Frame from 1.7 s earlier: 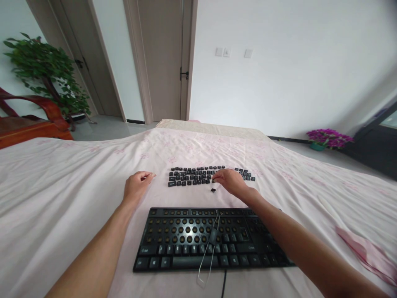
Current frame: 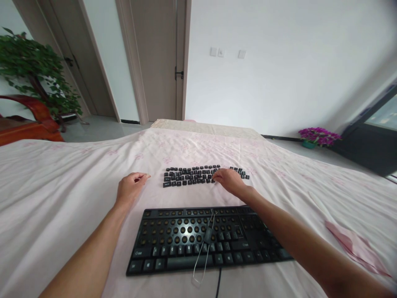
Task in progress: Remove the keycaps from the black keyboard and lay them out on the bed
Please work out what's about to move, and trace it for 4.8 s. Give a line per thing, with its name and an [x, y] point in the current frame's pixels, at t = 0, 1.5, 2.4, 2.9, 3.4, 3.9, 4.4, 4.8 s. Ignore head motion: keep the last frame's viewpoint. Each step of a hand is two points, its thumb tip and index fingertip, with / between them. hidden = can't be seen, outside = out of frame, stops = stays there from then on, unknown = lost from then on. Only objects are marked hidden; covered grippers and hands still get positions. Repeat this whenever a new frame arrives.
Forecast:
wire keycap puller: [208, 235] [208, 235] [203, 239] [234, 211] [225, 226] [223, 226] [223, 219] [222, 212]
left hand: [149, 176]/[147, 177] [148, 177]/[147, 178] [149, 179]/[148, 180] [155, 183]/[156, 183] [212, 221]/[216, 222] [212, 217]/[214, 211] [209, 206]/[206, 208] [207, 200]/[208, 198]
right hand: [216, 178]/[214, 179] [223, 178]/[219, 179] [217, 237]/[205, 243] [241, 209]/[237, 212] [238, 230]/[235, 241] [233, 227]/[230, 237] [232, 218]/[228, 227] [230, 210]/[227, 218]

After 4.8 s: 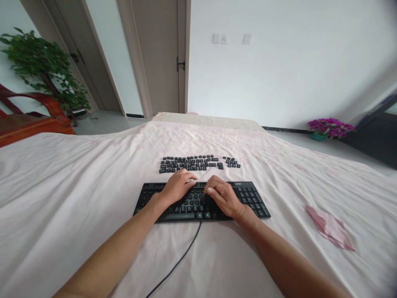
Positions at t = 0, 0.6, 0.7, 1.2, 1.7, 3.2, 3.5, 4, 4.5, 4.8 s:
wire keycap puller: [208, 193] [206, 194] [205, 195] [207, 195] [209, 194] [192, 177] stops
left hand: [195, 183]/[197, 182] [199, 196]/[203, 196] [201, 199]/[203, 198] [206, 201]/[202, 200] [207, 205]/[205, 199] [191, 178]/[190, 180] stops
right hand: [209, 189]/[208, 195] [209, 191]/[208, 199] [208, 193]/[206, 199] [208, 193]/[205, 199] [214, 188]/[210, 194] [214, 173]/[212, 175] [216, 167]/[214, 168] [213, 165]/[211, 167] [213, 166]/[210, 167] [211, 166]/[208, 165]

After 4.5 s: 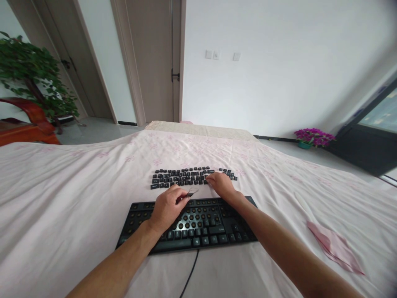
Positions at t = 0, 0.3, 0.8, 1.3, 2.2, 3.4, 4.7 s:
wire keycap puller: [188, 195] [188, 195] [199, 202] [212, 213] [211, 220] [210, 219] [182, 195]
left hand: [187, 197]/[187, 199] [187, 197]/[187, 199] [196, 206]/[194, 205] [196, 205]/[195, 208] [206, 229]/[206, 221] [205, 217]/[206, 209] [189, 197]/[189, 198]
right hand: [209, 180]/[206, 180] [207, 180]/[204, 180] [202, 197]/[199, 200] [213, 209]/[210, 211] [214, 215]/[206, 223] [219, 218]/[206, 218] [202, 213]/[197, 210]

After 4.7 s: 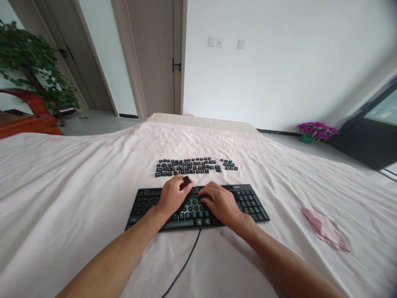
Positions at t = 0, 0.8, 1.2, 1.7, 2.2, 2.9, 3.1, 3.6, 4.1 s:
black keycap: hidden hidden hidden hidden [211, 188] [212, 180] [216, 176] [215, 174] [212, 171]
right hand: [204, 198]/[200, 196] [202, 200]/[199, 196] [210, 199]/[207, 197] [213, 197]/[208, 193] [213, 190]/[211, 187] [214, 185]/[216, 184] [217, 177]/[216, 174] [219, 174]/[215, 172] [216, 171]/[211, 170]

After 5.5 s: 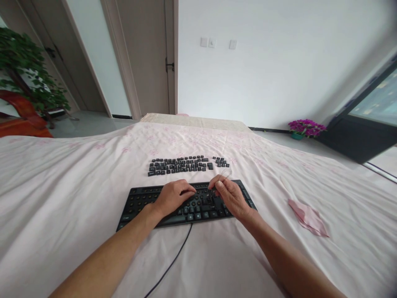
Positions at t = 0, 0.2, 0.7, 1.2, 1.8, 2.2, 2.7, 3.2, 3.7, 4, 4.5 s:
wire keycap puller: [215, 188] [213, 194] [209, 197] [208, 199] [205, 187] [197, 182] [198, 189] [191, 178] [191, 178] [191, 177] [187, 173]
left hand: [193, 194]/[196, 194] [194, 199]/[198, 197] [201, 202]/[204, 199] [207, 204]/[207, 201] [205, 195]/[205, 195] [202, 192]/[202, 191] [201, 192]/[201, 193] [193, 181]/[191, 185] [193, 181]/[191, 185] [194, 181]/[191, 186] [190, 178]/[188, 181]
right hand: [217, 181]/[211, 189] [216, 186]/[209, 194] [212, 192]/[206, 199] [215, 194]/[211, 203] [204, 195]/[202, 184] [203, 195]/[199, 189] [207, 197]/[204, 197] [214, 172]/[213, 171] [211, 168]/[208, 167] [211, 168]/[207, 168] [214, 165]/[211, 165]

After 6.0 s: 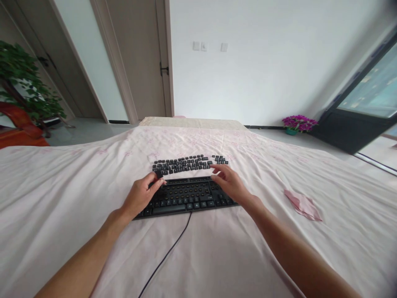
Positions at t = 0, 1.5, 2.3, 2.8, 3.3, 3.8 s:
wire keycap puller: [158, 175] [148, 189] [136, 197] [131, 197] [137, 199] [139, 197]
left hand: [162, 181]/[163, 182] [137, 188]/[143, 186] [135, 204]/[140, 201] [139, 208]/[137, 207] [141, 204]/[139, 206] [140, 204]/[142, 199]
right hand: [214, 176]/[211, 167] [150, 185]/[147, 188] [140, 195]/[135, 194] [127, 201]/[128, 203] [137, 197]/[135, 200] [142, 188]/[141, 192]

